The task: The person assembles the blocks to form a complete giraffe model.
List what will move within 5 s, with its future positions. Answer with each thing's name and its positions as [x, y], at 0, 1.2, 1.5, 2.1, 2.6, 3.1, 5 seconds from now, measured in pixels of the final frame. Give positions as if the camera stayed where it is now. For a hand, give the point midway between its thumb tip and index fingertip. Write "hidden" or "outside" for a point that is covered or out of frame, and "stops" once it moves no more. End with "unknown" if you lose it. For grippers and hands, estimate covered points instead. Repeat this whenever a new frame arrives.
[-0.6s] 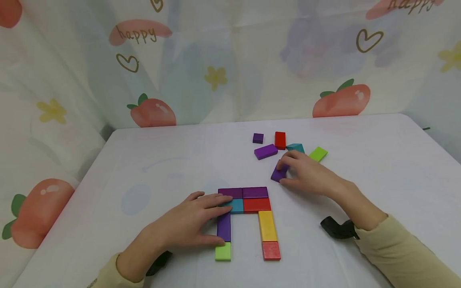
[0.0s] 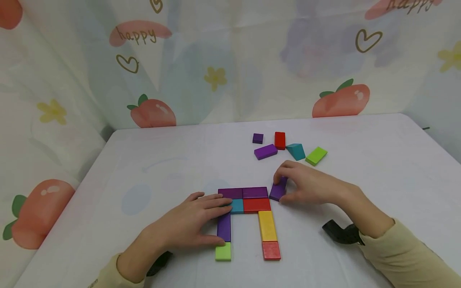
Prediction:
bright violet rectangular block: [266, 151] [266, 151] [266, 151] [265, 157] [279, 164] [282, 169] [282, 170]
right hand: [285, 194] [288, 168] [277, 156] [268, 161] [282, 167] [285, 172] [285, 138]

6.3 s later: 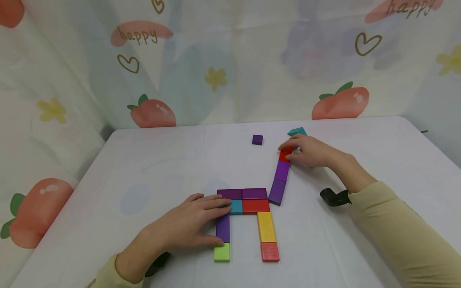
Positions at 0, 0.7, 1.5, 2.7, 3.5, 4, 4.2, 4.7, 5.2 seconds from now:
lime green rectangular block: [316, 158] [316, 158] [317, 158] [283, 137] [289, 136] stops
right hand: [290, 154] [298, 152] [321, 158] [290, 138] stops

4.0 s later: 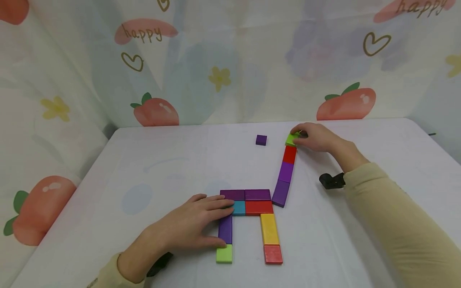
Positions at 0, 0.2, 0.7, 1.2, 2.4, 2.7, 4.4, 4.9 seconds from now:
small purple square block: [261, 140] [261, 140] [261, 140] [261, 140] [260, 145] [260, 146] [295, 130] [296, 130]
right hand: [300, 138] [300, 139] [300, 141] [297, 139] [266, 147] [267, 145] [305, 130] [311, 129]

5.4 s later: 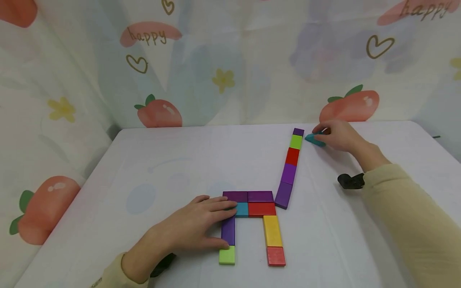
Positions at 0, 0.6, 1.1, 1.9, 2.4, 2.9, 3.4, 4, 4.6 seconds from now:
right hand: [321, 136] [326, 135] [321, 134] [322, 130] [301, 154] [274, 194] [270, 217] stops

